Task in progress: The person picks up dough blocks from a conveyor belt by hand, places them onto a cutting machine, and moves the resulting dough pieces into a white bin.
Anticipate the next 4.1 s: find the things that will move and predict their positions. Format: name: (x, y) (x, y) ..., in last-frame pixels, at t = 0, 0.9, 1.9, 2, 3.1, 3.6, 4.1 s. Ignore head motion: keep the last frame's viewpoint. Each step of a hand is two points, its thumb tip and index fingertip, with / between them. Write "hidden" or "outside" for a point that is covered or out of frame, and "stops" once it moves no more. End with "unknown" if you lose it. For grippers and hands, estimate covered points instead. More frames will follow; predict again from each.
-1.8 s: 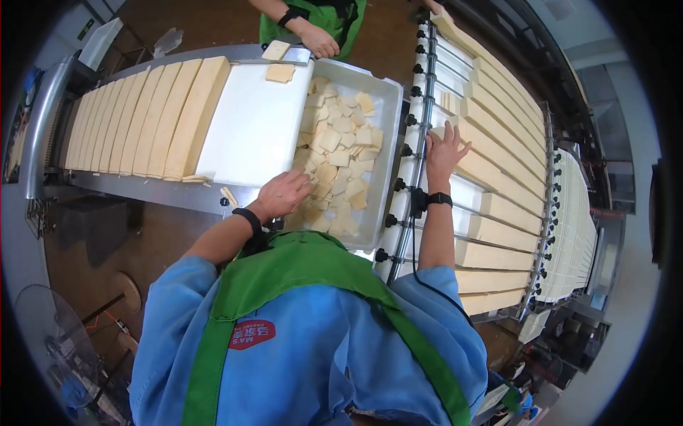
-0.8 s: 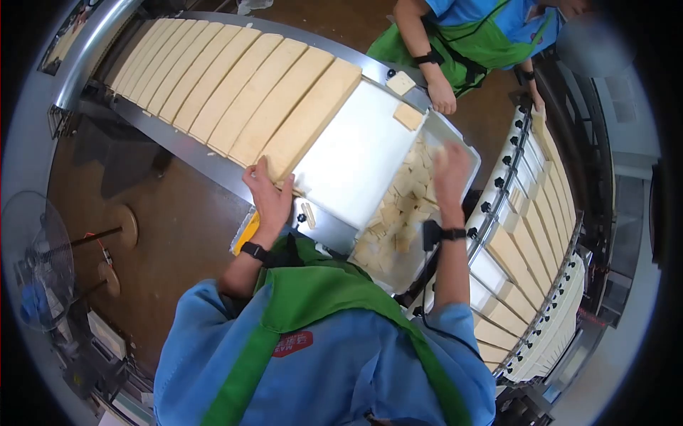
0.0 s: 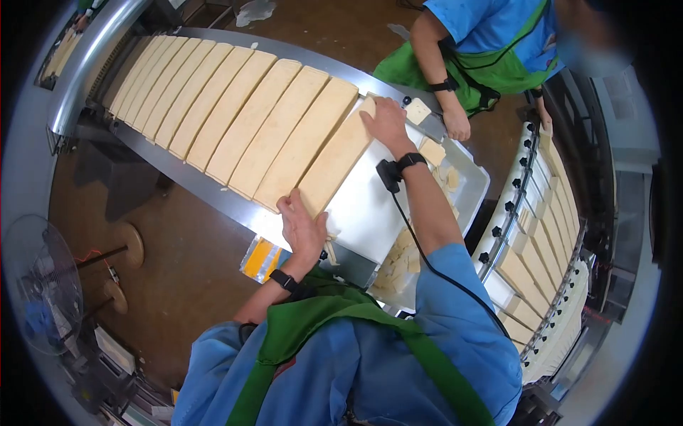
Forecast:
long pale dough block: (337, 160) (474, 252) (517, 304) stops
long pale dough block: (279, 131) (279, 131) (279, 131) (279, 131) (301, 145) (329, 154) (377, 194)
left hand: (323, 216)/(296, 190) (405, 241)/(415, 216) (490, 279)/(506, 267) (489, 277)/(506, 265) (290, 204)/(261, 181) (306, 207)/(282, 178) (322, 213)/(315, 182)
right hand: (362, 114)/(376, 103) (486, 252)/(504, 255) (488, 280)/(506, 277) (487, 279)/(506, 276) (330, 101)/(342, 88) (357, 118)/(375, 109) (406, 179)/(423, 178)

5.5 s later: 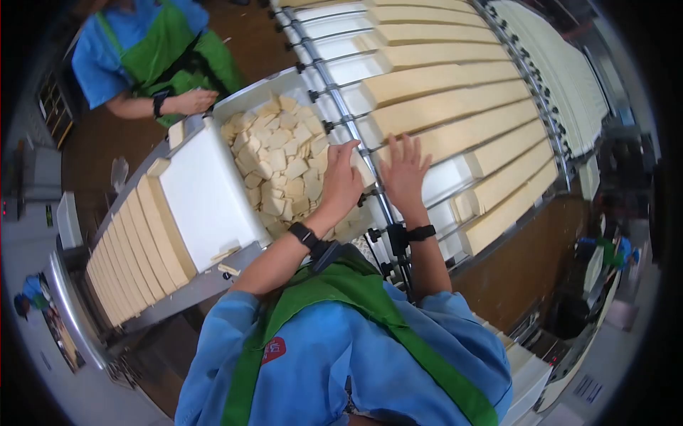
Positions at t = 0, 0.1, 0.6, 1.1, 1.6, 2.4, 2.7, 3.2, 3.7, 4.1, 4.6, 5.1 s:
long pale dough block: (418, 150) (424, 145) (437, 140) stops
long pale dough block: (165, 231) (165, 231) (165, 227) (173, 224) (198, 205) (388, 192) (423, 192) (437, 187) (443, 190) (447, 203) stops
long pale dough block: (150, 244) (150, 244) (150, 244) (150, 244) (150, 244) (150, 244) (150, 244) (150, 244) (150, 244) (166, 228) (178, 224) (201, 203)
left hand: (352, 171)/(357, 143) (321, 184)/(319, 156) (188, 269)/(171, 279) (192, 264)/(171, 269) (204, 250)/(178, 241) (342, 238)/(335, 200) (403, 215)/(397, 183) (381, 202)/(395, 173) (230, 242)/(208, 230) (195, 268)/(174, 275) (201, 263)/(176, 267) (207, 250)/(178, 241)
right hand: (381, 162)/(393, 137) (381, 162)/(395, 136) (170, 196)/(162, 184) (150, 194)/(150, 178) (191, 163)/(201, 146) (457, 166)/(463, 159) (457, 161)/(471, 163) (397, 205)/(411, 176) (349, 192)/(358, 163) (160, 205)/(153, 192) (150, 195)/(148, 177) (192, 157)/(198, 136)

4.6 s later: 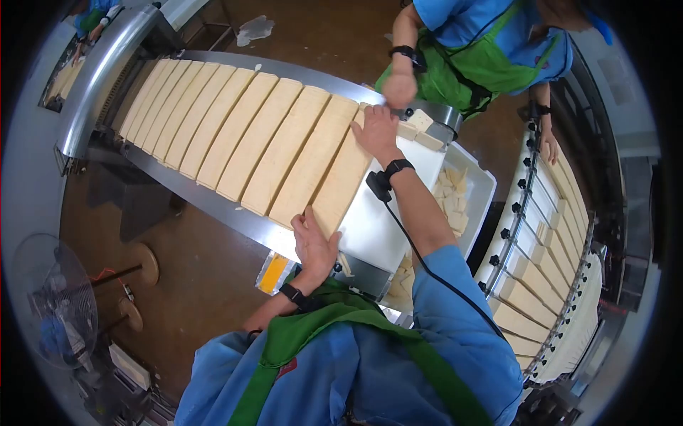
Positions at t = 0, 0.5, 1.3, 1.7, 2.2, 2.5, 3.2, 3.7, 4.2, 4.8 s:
long pale dough block: (341, 176) (382, 193) (471, 342) (454, 355) (460, 357) (468, 361) (477, 363) stops
small stack of dough slices: hidden hidden hidden hidden hidden (442, 347) (440, 324) (416, 260) stops
left hand: (337, 235)/(308, 208) (355, 233)/(343, 196) (446, 345)/(474, 328) (449, 374)/(465, 353) (453, 368)/(467, 350) (460, 365)/(473, 349) (452, 330)/(473, 325) (404, 291)/(419, 285) (398, 299)/(410, 297) (388, 295)/(401, 294)
right hand: (353, 124)/(369, 112) (423, 164)/(441, 159) (497, 360)/(501, 361) (483, 350)/(479, 357) (487, 355)/(492, 362) (483, 359)/(488, 363) (448, 362)/(459, 355) (452, 362)/(456, 355) (454, 362)/(457, 354) (453, 357)/(472, 346)

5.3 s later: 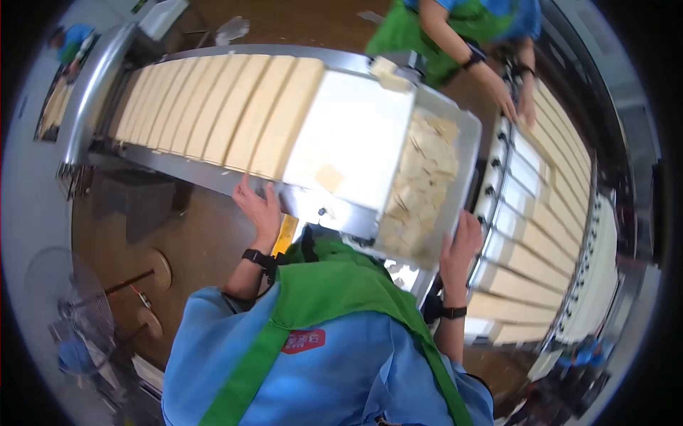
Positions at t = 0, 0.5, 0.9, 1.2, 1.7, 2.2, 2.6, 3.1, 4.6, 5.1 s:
long pale dough block: (288, 119) (283, 112) (302, 115) (343, 132) (434, 200) (471, 340) (480, 342) (491, 350) (494, 343) (489, 337)
small stack of dough slices: hidden hidden hidden hidden hidden hidden (455, 340) (453, 343) (426, 218) hidden
left hand: (270, 187)/(248, 175) (284, 166)/(255, 151) (298, 167)/(271, 143) (312, 173)/(298, 136) (352, 196)/(360, 165) (434, 346)/(461, 325) (457, 338)/(475, 317) (451, 332)/(475, 329) (388, 240)/(403, 230) (389, 242)/(401, 231)
right hand: (443, 233)/(459, 211) (308, 75)/(315, 61) (328, 84)/(340, 73) (390, 107)/(408, 105) (458, 201)/(480, 203) (496, 335)/(496, 334) (487, 334)/(497, 338) (449, 340)/(469, 334) (452, 336)/(456, 326) (446, 331)/(467, 317)

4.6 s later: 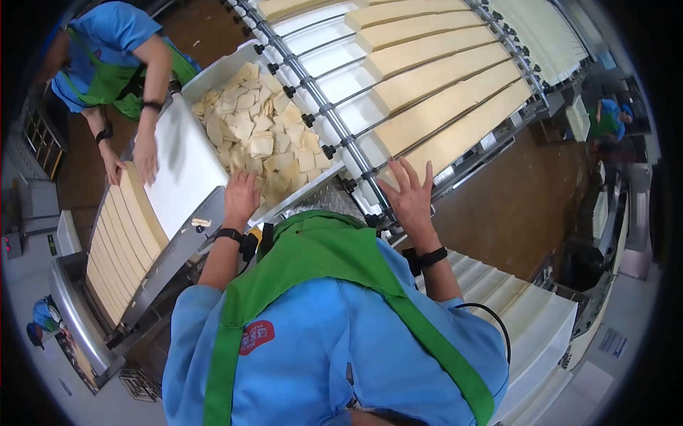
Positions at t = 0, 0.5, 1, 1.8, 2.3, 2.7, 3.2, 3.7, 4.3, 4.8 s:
long pale dough block: (132, 218) (132, 218) (132, 218) (138, 215) (160, 183) (174, 170) (282, 43) (309, 29) (310, 26) (304, 30)
small stack of dough slices: hidden hidden hidden hidden hidden hidden hidden (265, 41) (235, 67) hidden
left hand: (257, 190)/(255, 173) (258, 190)/(254, 175) (159, 255)/(149, 269) (153, 239)/(136, 249) (164, 226)/(140, 218) (166, 214)/(146, 205) (247, 79)/(228, 49) (261, 40)/(258, 19) (230, 74)/(224, 50) (207, 176)/(207, 162)
right hand: (391, 192)/(381, 181) (385, 194)/(383, 162) (199, 188)/(181, 173) (121, 191)/(118, 176) (156, 148)/(162, 129) (176, 141)/(184, 118) (318, 13)/(333, 5) (296, 34)/(314, 23) (263, 52)/(265, 24) (262, 59)/(254, 50)

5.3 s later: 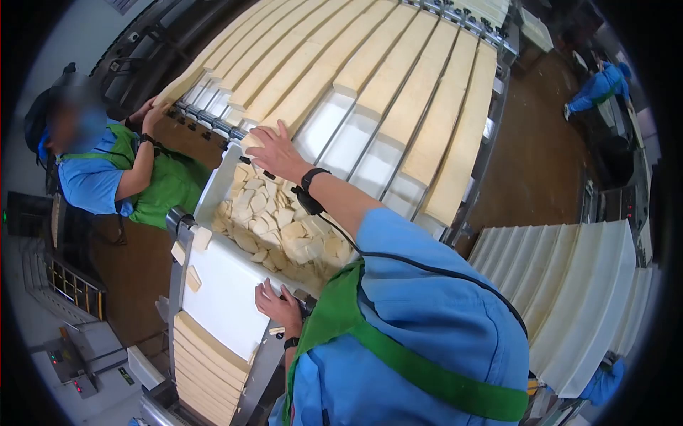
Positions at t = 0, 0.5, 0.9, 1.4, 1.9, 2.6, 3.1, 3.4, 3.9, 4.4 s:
right hand: (255, 163)/(250, 155) (256, 161)/(250, 152) (256, 159)/(250, 151) (257, 157)/(250, 150) (258, 155)/(252, 148) (260, 153)/(253, 147) (262, 154)/(253, 144) (264, 152)/(254, 143) (263, 149)/(253, 149) (263, 146)/(257, 147)

